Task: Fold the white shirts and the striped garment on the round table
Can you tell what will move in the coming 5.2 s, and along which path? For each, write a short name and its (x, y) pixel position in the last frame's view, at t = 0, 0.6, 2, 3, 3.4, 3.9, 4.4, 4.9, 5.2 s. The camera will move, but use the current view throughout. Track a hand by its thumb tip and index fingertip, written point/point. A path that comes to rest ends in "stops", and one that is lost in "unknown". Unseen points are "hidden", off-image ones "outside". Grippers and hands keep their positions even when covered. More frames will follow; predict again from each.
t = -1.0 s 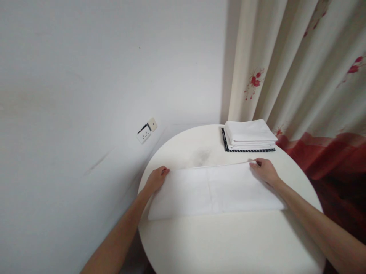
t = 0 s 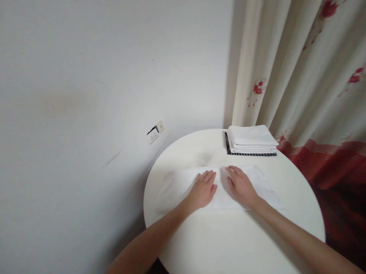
left hand: (214, 185)/(215, 174) (216, 185)/(219, 174) (159, 168)/(164, 164) (209, 173)/(210, 167) (199, 173)/(201, 168) (200, 171)/(200, 169) (200, 169)/(198, 169) stops
right hand: (231, 177)/(226, 169) (237, 174)/(238, 164) (246, 175)/(246, 166) (228, 173)/(226, 164) (250, 168)/(248, 165) (248, 163)/(252, 165) stops

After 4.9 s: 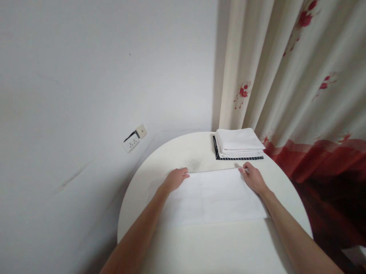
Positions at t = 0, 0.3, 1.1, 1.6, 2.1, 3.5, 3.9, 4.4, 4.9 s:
white shirt: (206, 198) (206, 198) (207, 197) (208, 195) (208, 195) (205, 197) (206, 189) (211, 201) (215, 202)
left hand: (188, 176)/(186, 178) (189, 177)/(187, 177) (186, 176)/(183, 176) (193, 177)/(194, 169) (212, 192)/(213, 179) (162, 185)/(165, 178) unknown
right hand: (241, 169)/(244, 171) (240, 169)/(243, 170) (245, 170)/(244, 171) (243, 170)/(243, 171) (220, 182)/(214, 172) (244, 178)/(239, 173) (250, 170)/(250, 171) (281, 222)/(264, 217) (220, 196)/(213, 181)

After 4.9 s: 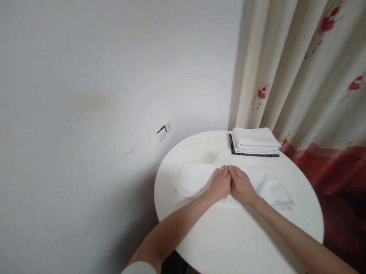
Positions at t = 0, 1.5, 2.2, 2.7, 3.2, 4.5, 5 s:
left hand: (230, 181)/(233, 170) (181, 192)/(190, 187) (181, 191)/(189, 187) (182, 191)/(188, 187) (232, 183)/(235, 173) (226, 176)/(227, 166) (227, 177)/(230, 168)
right hand: (235, 180)/(229, 168) (287, 206)/(274, 197) (290, 206)/(277, 198) (291, 210)/(279, 201) (235, 180)/(231, 169) (233, 179)/(234, 168) unknown

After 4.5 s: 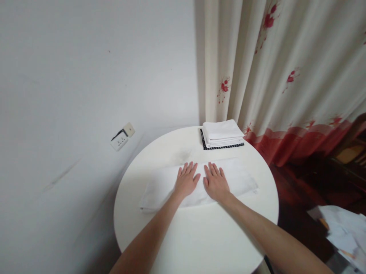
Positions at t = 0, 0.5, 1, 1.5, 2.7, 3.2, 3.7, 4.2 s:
white shirt: (200, 185) (200, 185) (200, 185) (200, 185) (200, 185) (201, 183) (204, 180) (205, 179)
left hand: (199, 176)/(199, 165) (199, 178)/(201, 167) (199, 178)/(201, 167) (198, 178)/(200, 167) (212, 196)/(217, 184) (210, 194)/(213, 178) (205, 173)/(205, 164) (216, 201)/(210, 181)

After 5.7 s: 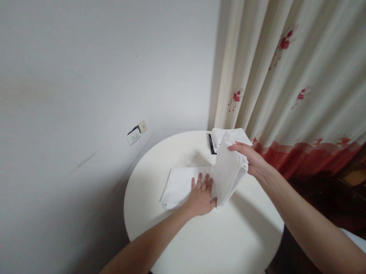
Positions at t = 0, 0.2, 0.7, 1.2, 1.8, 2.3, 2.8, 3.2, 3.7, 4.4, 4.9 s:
white shirt: (212, 181) (211, 182) (209, 182) (210, 182) (207, 184) (196, 192) (195, 185) stops
left hand: (217, 200)/(211, 180) (214, 194)/(212, 178) (210, 182)/(210, 170) (214, 193)/(213, 178) (211, 183)/(211, 172) (184, 161)/(193, 168) (183, 173)/(183, 177) (177, 174)/(177, 179) (173, 176)/(174, 179) (189, 179)/(192, 168) (189, 179)/(192, 169)
right hand: (228, 150)/(227, 146) (222, 151)/(220, 146) (225, 150)/(225, 146) (233, 150)/(231, 147) (222, 149)/(220, 144) (191, 166)/(187, 157) (180, 185)/(175, 179) (205, 171)/(205, 163) (204, 175)/(204, 164) (206, 168)/(204, 165) (207, 163)/(207, 166)

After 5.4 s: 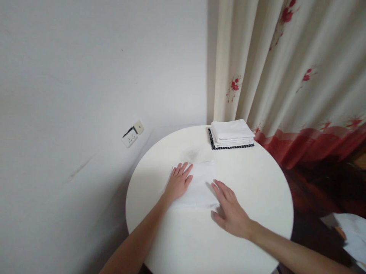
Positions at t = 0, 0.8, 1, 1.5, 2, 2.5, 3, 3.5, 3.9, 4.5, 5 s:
white shirt: (194, 186) (194, 186) (194, 186) (194, 186) (194, 186) (193, 187) (228, 143) (235, 120) (232, 125) stops
left hand: (190, 176)/(193, 166) (190, 176)/(192, 166) (191, 176)/(193, 166) (206, 186)/(206, 173) (173, 181)/(170, 176) (180, 183)/(180, 181) (208, 138)/(204, 135) (221, 119)/(218, 119) (219, 124)/(217, 123) (224, 125)/(222, 122) (199, 129)/(198, 125)
right hand: (218, 211)/(214, 185) (222, 207)/(202, 200) (220, 210)/(204, 202) (207, 178)/(202, 166) (219, 178)/(220, 173) (209, 182)/(212, 184) (243, 139)/(238, 139) (244, 117)/(244, 121) (241, 123)/(243, 125) (234, 121)/(233, 118) (246, 111)/(243, 105)

